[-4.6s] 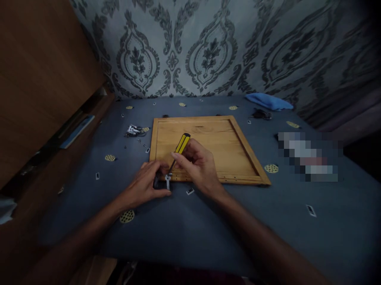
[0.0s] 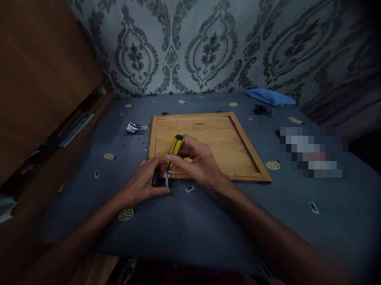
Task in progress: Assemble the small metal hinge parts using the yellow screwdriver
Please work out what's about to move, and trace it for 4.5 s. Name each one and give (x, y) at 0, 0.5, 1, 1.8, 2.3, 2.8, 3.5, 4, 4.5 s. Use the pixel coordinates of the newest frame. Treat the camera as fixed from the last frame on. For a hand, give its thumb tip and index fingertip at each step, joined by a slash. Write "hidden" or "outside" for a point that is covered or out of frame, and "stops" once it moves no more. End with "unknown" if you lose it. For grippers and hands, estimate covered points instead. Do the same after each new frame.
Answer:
yellow and black screwdriver: (174, 149) (173, 150) (174, 148) (179, 148) (180, 149) (180, 149) (183, 148) (181, 150) (177, 151)
left hand: (170, 188)/(167, 168) (170, 187)/(168, 168) (170, 187)/(166, 170) (170, 189)/(166, 171) (164, 191)/(170, 177) stops
right hand: (163, 157)/(177, 157) (162, 158)/(176, 158) (165, 153)/(176, 160) (167, 153)/(177, 158) (170, 152)/(177, 158) (172, 153)/(178, 159) (173, 151)/(181, 158) (170, 153)/(178, 159) (165, 156)/(173, 160)

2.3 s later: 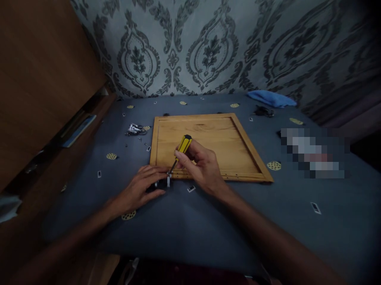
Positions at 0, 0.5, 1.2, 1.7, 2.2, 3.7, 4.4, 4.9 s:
yellow and black screwdriver: (182, 149) (182, 150) (186, 148) (184, 150) (179, 151) (172, 149) stops
right hand: (173, 152)/(179, 158) (175, 153)/(180, 159) (175, 151)/(183, 158) (173, 153)/(180, 159) (168, 155)/(176, 160) (161, 156)/(171, 146) (164, 157)/(167, 147) (164, 155)/(162, 151)

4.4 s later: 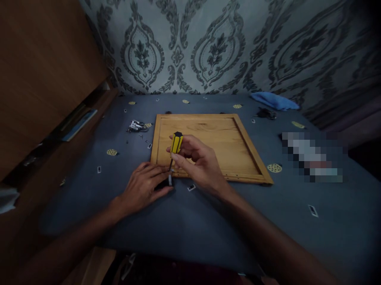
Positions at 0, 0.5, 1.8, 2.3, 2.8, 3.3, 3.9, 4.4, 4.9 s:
right hand: (167, 155)/(169, 145) (167, 152)/(164, 149) (169, 148)/(178, 144) (169, 151)/(177, 146) (162, 150)/(173, 143) (158, 152)/(168, 149) (163, 150)/(167, 146) stops

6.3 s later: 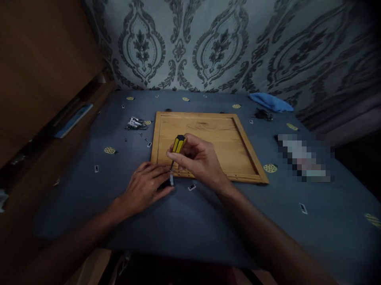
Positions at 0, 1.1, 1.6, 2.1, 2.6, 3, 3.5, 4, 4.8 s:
yellow and black screwdriver: (177, 148) (179, 143) (179, 146) (190, 144) (187, 147) (183, 148) (177, 148) (174, 146) (179, 146)
right hand: (163, 155)/(172, 153) (166, 149)/(177, 148) (166, 151)/(175, 154) (179, 144)/(184, 148) (174, 149)/(180, 150) (174, 152)/(169, 147) (168, 154)/(173, 151) (164, 152)/(169, 147) (166, 150)/(178, 149)

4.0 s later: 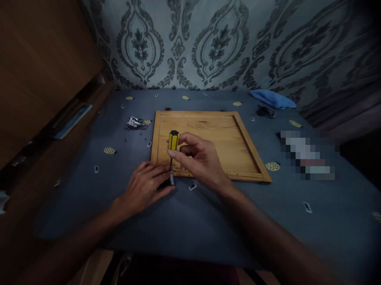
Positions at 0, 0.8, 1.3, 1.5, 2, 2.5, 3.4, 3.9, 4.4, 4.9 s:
yellow and black screwdriver: (173, 145) (178, 145) (178, 145) (180, 144) (195, 137) (187, 145) (176, 148) (178, 147) (193, 143) (186, 147)
right hand: (162, 151)/(168, 147) (165, 149)/(177, 148) (165, 152)/(178, 151) (171, 148)/(171, 146) (181, 136)/(190, 142) (176, 146)/(186, 152) (164, 149)/(184, 156) (166, 149)/(180, 155) (182, 141)/(191, 150) (176, 149)/(187, 155)

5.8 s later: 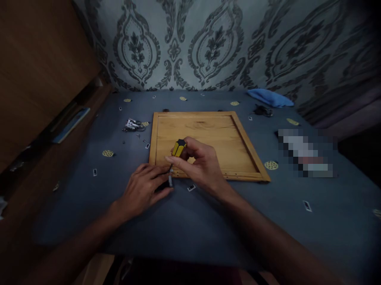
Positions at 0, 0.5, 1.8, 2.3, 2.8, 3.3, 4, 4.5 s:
yellow and black screwdriver: (177, 150) (189, 144) (176, 148) (176, 146) (183, 146) stops
left hand: (172, 184)/(172, 176) (172, 185)/(172, 176) (172, 185)/(172, 176) (171, 185)/(172, 179) (172, 186)/(172, 179) (172, 186)/(171, 179) (172, 191)/(165, 164) (169, 194)/(165, 167)
right hand: (164, 154)/(180, 161) (175, 146)/(187, 153) (170, 154)/(179, 163) (168, 153)/(176, 158) (176, 149)/(179, 154) (174, 151)/(179, 157) stops

